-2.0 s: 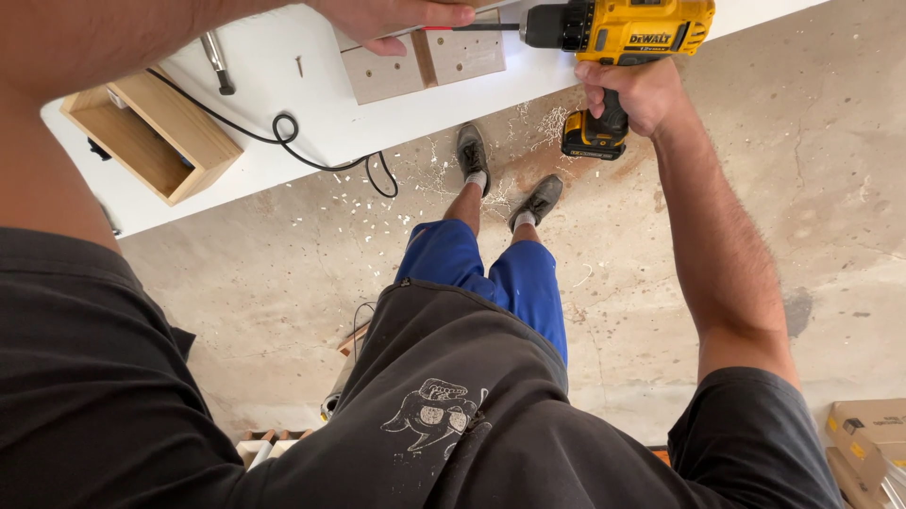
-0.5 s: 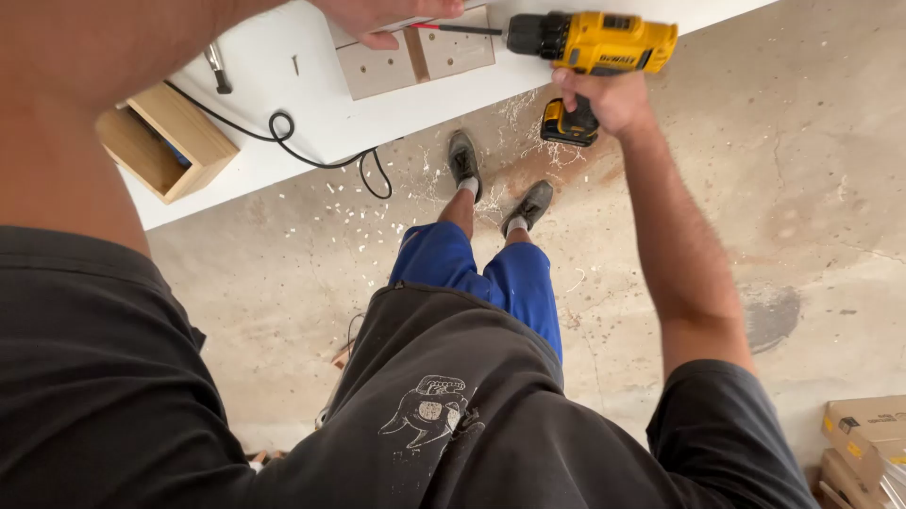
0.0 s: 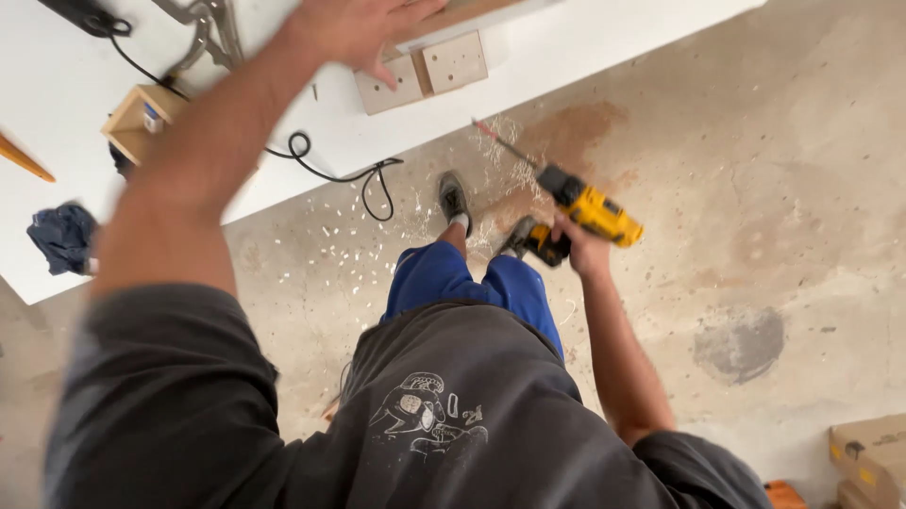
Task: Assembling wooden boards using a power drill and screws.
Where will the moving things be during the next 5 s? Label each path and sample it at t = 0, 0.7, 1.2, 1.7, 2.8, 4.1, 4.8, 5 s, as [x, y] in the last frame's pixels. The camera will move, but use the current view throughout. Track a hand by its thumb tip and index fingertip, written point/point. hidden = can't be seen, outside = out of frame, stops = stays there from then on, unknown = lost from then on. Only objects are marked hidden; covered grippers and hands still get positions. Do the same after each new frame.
yellow DeWalt cordless drill: [583, 216] [541, 214] [575, 148] [615, 108] [586, 54] [553, 54] stops
small metal screw: [314, 91] [354, 108] [384, 122] [421, 112] hidden hidden hidden hidden
right hand: [554, 214]/[552, 236] [508, 218]/[516, 245] [539, 164]/[551, 192] [581, 129]/[600, 155] [551, 77]/[550, 83] [521, 74]/[543, 101] stops

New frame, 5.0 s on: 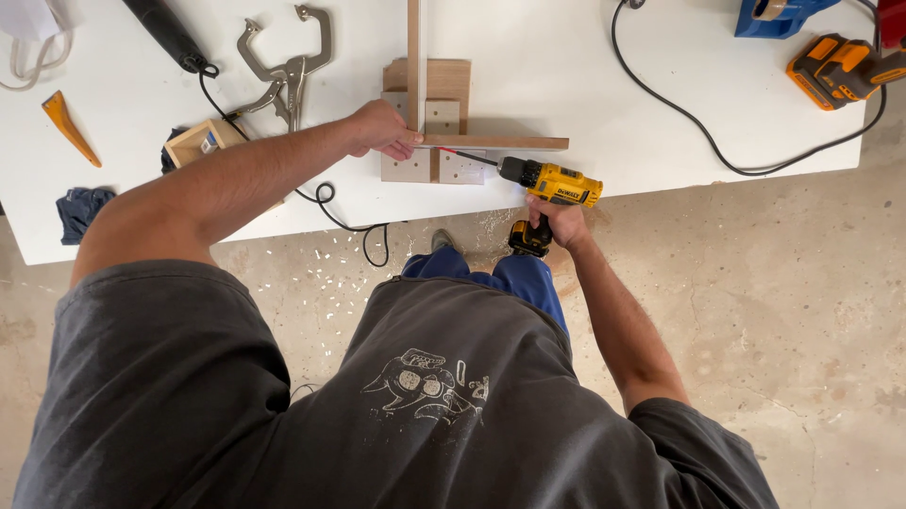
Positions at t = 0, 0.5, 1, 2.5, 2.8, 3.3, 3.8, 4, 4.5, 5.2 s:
yellow DeWalt cordless drill: [552, 188] [549, 188] [549, 188] [557, 186] [559, 184] [561, 183] [560, 182] [559, 183] [561, 185] [628, 267]
L-shaped assembly of white boards: [430, 136] [430, 137] [431, 135] [437, 138] [436, 135] [438, 136] [439, 135] [440, 135] [439, 134] [451, 130]
left hand: [423, 144]/[409, 141] [423, 146]/[410, 145] [427, 141]/[410, 141] [421, 146]/[415, 130] [421, 147]/[415, 131] [423, 147]/[418, 130] [426, 145]/[417, 131] [425, 146]/[417, 132] [424, 146]/[415, 132] [446, 148]/[438, 136]
right hand: [526, 195]/[537, 219] [523, 195]/[534, 218] [521, 199]/[528, 211] [529, 195]/[536, 206] [530, 197]/[532, 189] [529, 193]/[538, 201] [528, 193]/[537, 203] [527, 194]/[530, 198] [531, 199]/[533, 197] [595, 250]/[591, 259]

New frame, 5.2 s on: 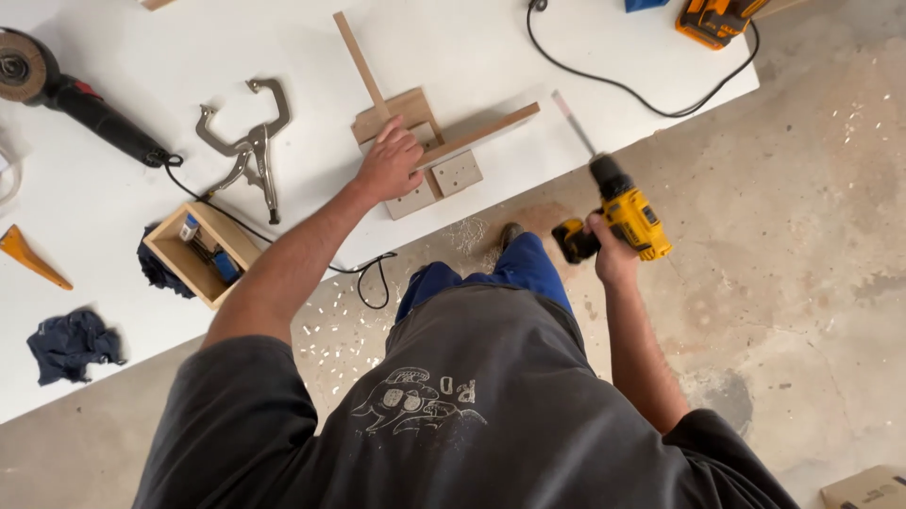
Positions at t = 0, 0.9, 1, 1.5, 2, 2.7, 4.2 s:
yellow DeWalt cordless drill: [623, 215] [556, 23] [560, 22] [568, 20] stops
left hand: [421, 169]/[412, 159] [425, 175]/[421, 160] [427, 172]/[423, 155] [420, 170]/[423, 164] [437, 184]/[397, 149] [448, 181]/[395, 141] [446, 181]/[388, 145]
right hand: [587, 211]/[586, 221] [536, 48]/[535, 35] [538, 46]/[537, 32] [583, 99]/[585, 91] [425, 172]/[426, 156] [434, 174]/[441, 163] [331, 74]/[361, 79]

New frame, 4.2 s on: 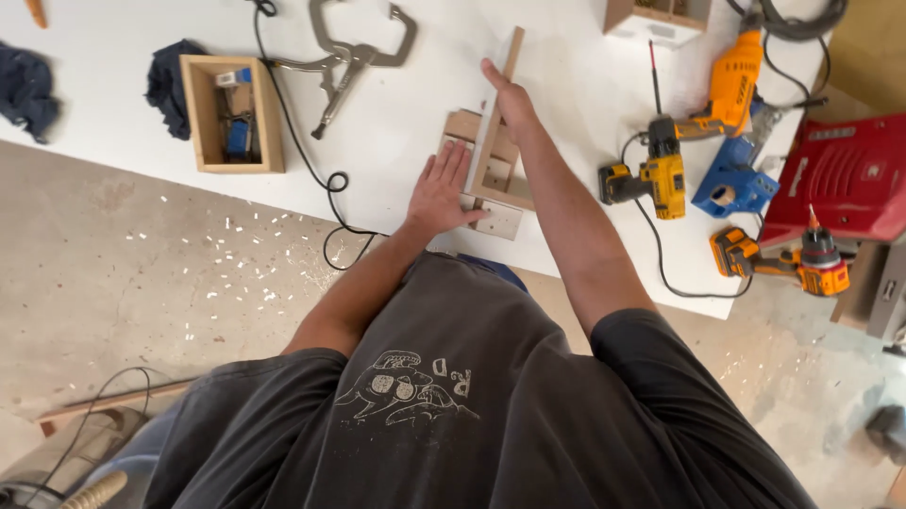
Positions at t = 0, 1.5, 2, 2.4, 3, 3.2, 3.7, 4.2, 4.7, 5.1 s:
L-shaped assembly of white boards: [488, 163] [488, 173] [487, 164] [489, 161] [595, 176] [593, 201] [576, 216] [602, 271] [601, 355] [567, 395]
left hand: [488, 210]/[465, 144] [486, 217]/[470, 148] [458, 220]/[469, 145] [460, 222]/[469, 147] [454, 224]/[470, 184] [459, 220]/[474, 180] [562, 229]/[551, 223] [629, 306]/[623, 290] [609, 375]/[598, 385] [544, 393]/[540, 393]
right hand: [480, 58]/[487, 75] [497, 212]/[518, 204] [476, 193]/[487, 185] [476, 196]/[491, 188] [561, 206]/[583, 201] [564, 234]/[579, 219] [562, 225]/[575, 206] [624, 273]/[594, 268] [609, 353]/[602, 337] [573, 406]/[574, 390]

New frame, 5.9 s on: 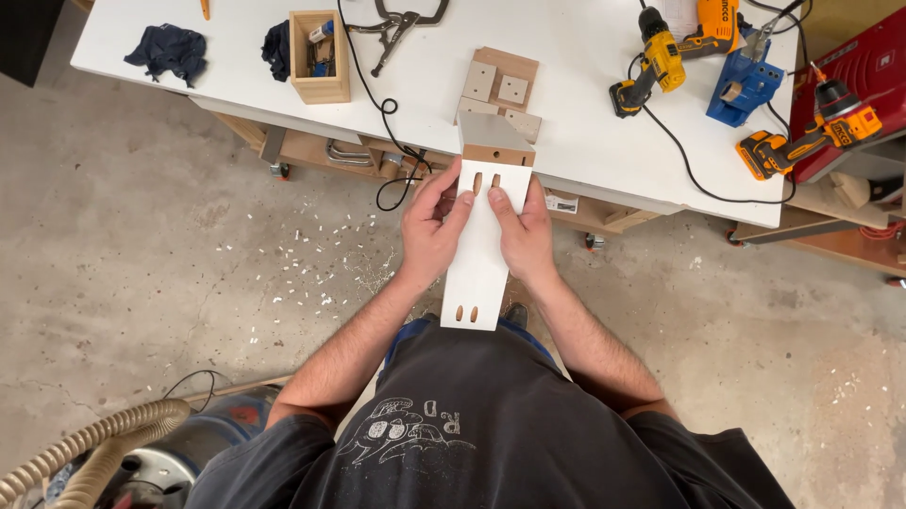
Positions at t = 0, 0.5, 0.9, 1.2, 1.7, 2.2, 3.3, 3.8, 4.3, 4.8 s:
L-shaped assembly of white boards: [490, 191] [486, 197] [514, 184] [519, 181] [529, 153] [488, 100] [446, 204] [470, 224] [497, 228] [512, 219]
left hand: [464, 195]/[453, 159] [463, 161]/[471, 140] [510, 188]/[502, 135] [512, 174]/[510, 132] [479, 116]/[515, 96] [425, 147]/[427, 137] [445, 158]/[441, 176] [464, 238]/[472, 174] [452, 273]/[459, 176] [461, 270]/[469, 165]
right hand: [484, 184]/[494, 189] [502, 187]/[496, 193] [513, 174]/[518, 178] [517, 182]/[525, 168] [471, 253]/[470, 233] [514, 189]/[493, 153] [520, 198]/[527, 164] [515, 260]/[501, 190] [529, 282]/[531, 184] [536, 281]/[549, 172]

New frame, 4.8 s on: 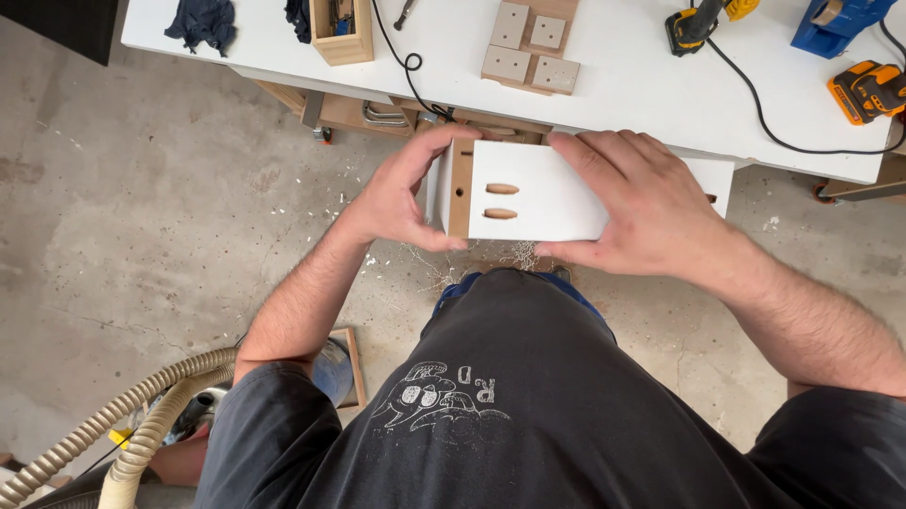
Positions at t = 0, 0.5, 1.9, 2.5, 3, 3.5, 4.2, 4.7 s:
yellow DeWalt cordless drill: [713, 13] [713, 13] [713, 13] [713, 13] [713, 13] [713, 13] outside outside
L-shaped assembly of white boards: [517, 191] [499, 178] [497, 152] [482, 180] [492, 170] [563, 112] outside outside
left hand: [464, 244]/[470, 134] [468, 163]/[493, 138] [459, 184]/[473, 95] [442, 233]/[434, 120] [419, 208]/[436, 115] [486, 139]/[478, 39] outside outside
right hand: [543, 256]/[558, 138] [558, 226]/[550, 173] [544, 213]/[552, 120] [498, 247]/[524, 128] [512, 255]/[535, 130] [727, 85]/[722, 97] outside/[733, 4] outside

